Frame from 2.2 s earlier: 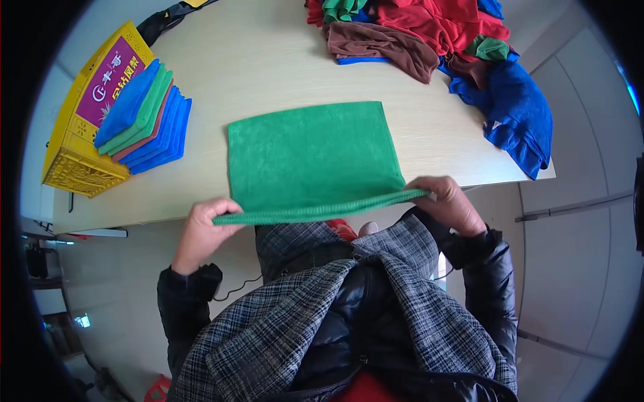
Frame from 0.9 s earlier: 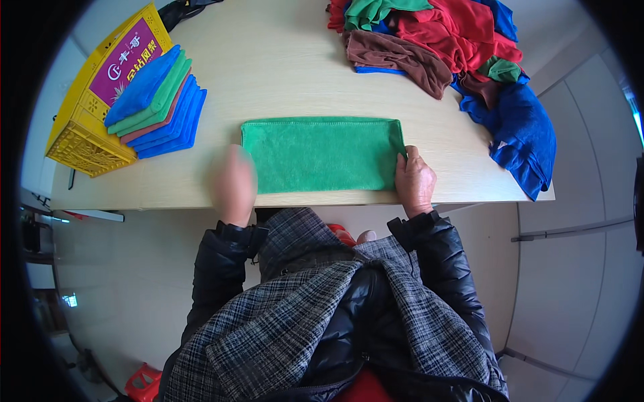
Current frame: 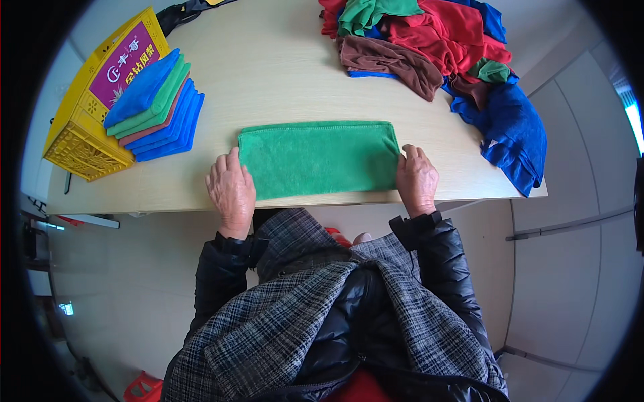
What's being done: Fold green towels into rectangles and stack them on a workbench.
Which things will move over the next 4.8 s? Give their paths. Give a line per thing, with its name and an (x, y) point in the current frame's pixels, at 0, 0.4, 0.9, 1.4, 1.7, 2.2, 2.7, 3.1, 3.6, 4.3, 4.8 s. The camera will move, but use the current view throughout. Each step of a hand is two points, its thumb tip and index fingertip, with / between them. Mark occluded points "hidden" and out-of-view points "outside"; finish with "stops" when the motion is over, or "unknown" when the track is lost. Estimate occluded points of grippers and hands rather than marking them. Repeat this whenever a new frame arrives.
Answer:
green towel: (318, 159) (323, 159) (319, 159) (324, 160) (304, 151) (309, 152) (318, 149) stops
left hand: (242, 166)/(235, 146) (325, 177)/(325, 148) (286, 165)/(273, 138) (317, 172)/(306, 141) (338, 202)/(333, 166) (329, 207)/(319, 170) (328, 159)/(317, 136) (331, 161)/(324, 137) (331, 161)/(321, 136) (292, 154)/(276, 132) (282, 155)/(266, 134)
right hand: (401, 156)/(405, 151) (326, 169)/(333, 142) (361, 153)/(376, 130) (351, 158)/(363, 131) (335, 164)/(339, 137) (372, 167)/(374, 144) (343, 158)/(344, 133) (335, 162)/(339, 135) (351, 157)/(357, 130) (359, 156)/(366, 130) (371, 151)/(378, 128)

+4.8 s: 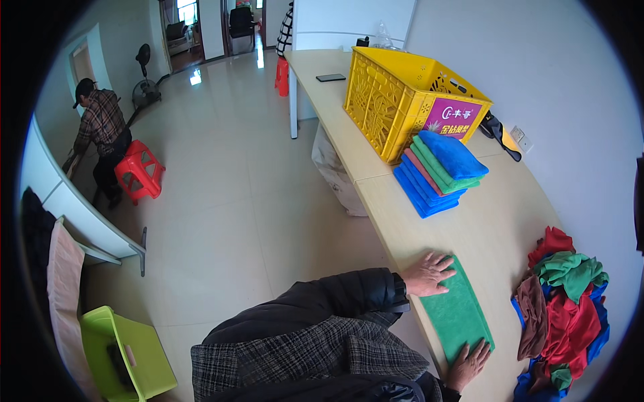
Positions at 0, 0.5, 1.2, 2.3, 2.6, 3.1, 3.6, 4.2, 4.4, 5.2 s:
green towel: (456, 314) (456, 316) (455, 315) (449, 308) (453, 316) (450, 309) (471, 323) (464, 331) stops
left hand: (444, 291)/(452, 270) (446, 292)/(454, 270) (455, 302)/(463, 283) (441, 272)/(440, 264) (444, 274)/(444, 273) (456, 263)/(457, 264) (491, 312)/(487, 310) (481, 343)/(474, 334) (476, 319)/(473, 309) (447, 336)/(467, 321)

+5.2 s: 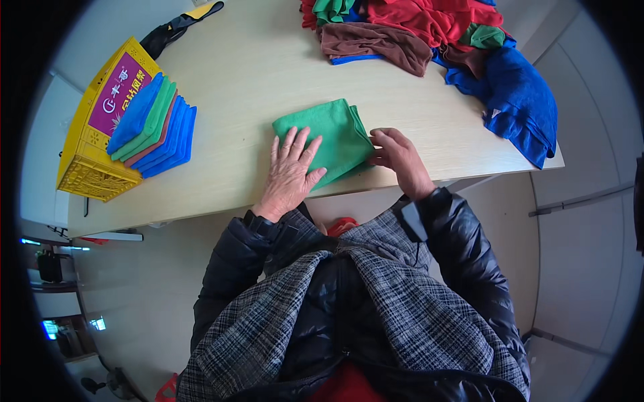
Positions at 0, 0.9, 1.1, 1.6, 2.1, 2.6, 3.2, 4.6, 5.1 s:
green towel: (328, 140) (315, 132) (320, 141) (313, 147) (315, 140) (313, 144) (313, 143) (316, 146) (319, 142)
left hand: (324, 169)/(317, 137) (334, 183)/(332, 156) (324, 161)/(317, 137) (294, 144)/(273, 122) (328, 181)/(312, 148) (311, 152)/(295, 125) (313, 151)/(295, 124) (318, 149)/(302, 123) (323, 163)/(306, 133)
right hand: (373, 140)/(371, 134) (323, 135)/(323, 107) (318, 144)/(323, 115) (321, 142)/(328, 114) (326, 142)/(332, 114) (322, 139)/(322, 111) (318, 138)/(320, 112) (319, 135)/(320, 109) (322, 139)/(324, 112)

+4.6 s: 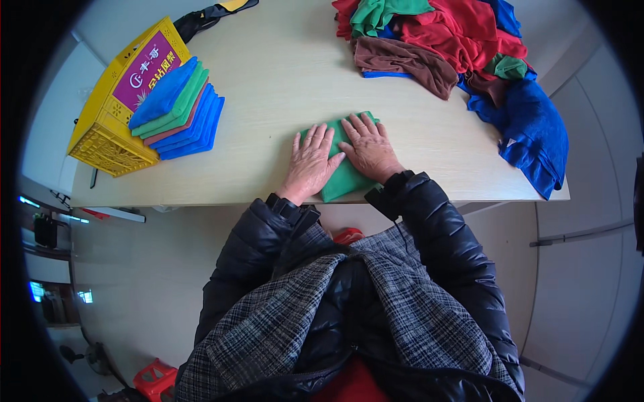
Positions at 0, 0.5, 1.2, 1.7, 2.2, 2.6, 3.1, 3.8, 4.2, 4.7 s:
left hand: (341, 156)/(328, 129) (344, 171)/(331, 139) (345, 189)/(330, 151) (343, 186)/(330, 150) (341, 186)/(329, 151) (338, 175)/(321, 143) (348, 165)/(331, 133) (343, 181)/(332, 148) (336, 190)/(327, 156) (336, 188)/(327, 155)
right hand: (343, 143)/(346, 118) (346, 147)/(351, 121) (362, 158)/(365, 132) (344, 153)/(348, 124) (343, 150)/(350, 124) unknown

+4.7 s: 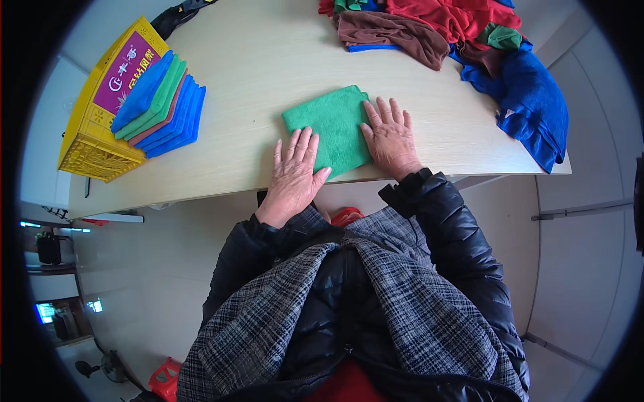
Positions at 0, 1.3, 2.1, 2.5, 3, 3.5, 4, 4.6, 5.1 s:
green towel: (335, 131) (290, 172) (117, 63) (135, 85) (130, 77) (137, 83) (133, 91) stops
green towel: (350, 4) (350, 4) (350, 4) (350, 4) (350, 4) (350, 4) (350, 4) (350, 4) outside
left hand: (325, 169)/(314, 135) (270, 186)/(286, 182) (101, 77)/(108, 71) (119, 98)/(128, 97) (115, 80)/(123, 77) (117, 98)/(130, 94) (207, 144)/(211, 148) (263, 157)/(261, 159) (260, 162)/(257, 163)
right hand: (363, 127)/(369, 101) (302, 161)/(300, 130) (350, 157)/(347, 132) (349, 157)/(347, 132) (350, 157)/(347, 132) (347, 158)/(344, 134) (378, 98)/(375, 93) outside outside

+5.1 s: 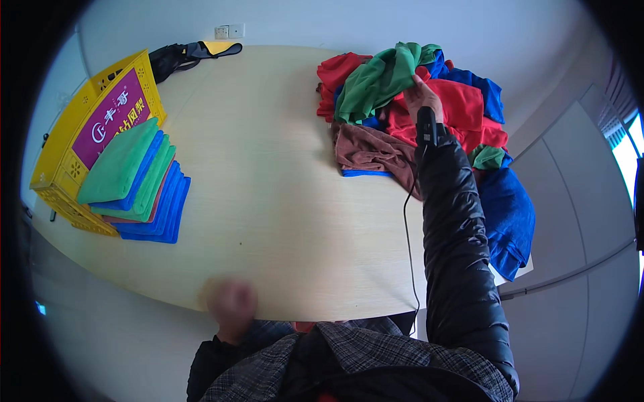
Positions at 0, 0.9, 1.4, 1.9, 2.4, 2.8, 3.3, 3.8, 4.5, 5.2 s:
green towel: (388, 73) (374, 285) (374, 288) (372, 295) (403, 304) (427, 292) (351, 244) (326, 237) (312, 270) (302, 259)
left hand: (246, 286)/(244, 289) (333, 263)/(333, 262) (367, 301)/(383, 295) (366, 302)/(374, 297) (347, 252)/(356, 246) (304, 207)/(303, 202) (245, 123)/(235, 113) (220, 261)/(220, 257) (232, 301)/(231, 292) (242, 293)/(245, 280)
right hand: (420, 78)/(411, 73) (367, 351)/(358, 349) (374, 361)/(367, 354) (388, 323)/(376, 325) (455, 309)/(450, 305) (523, 272)/(521, 266) (482, 180)/(478, 174) (409, 279)/(408, 275) (392, 292)/(387, 287) (350, 221)/(355, 195)

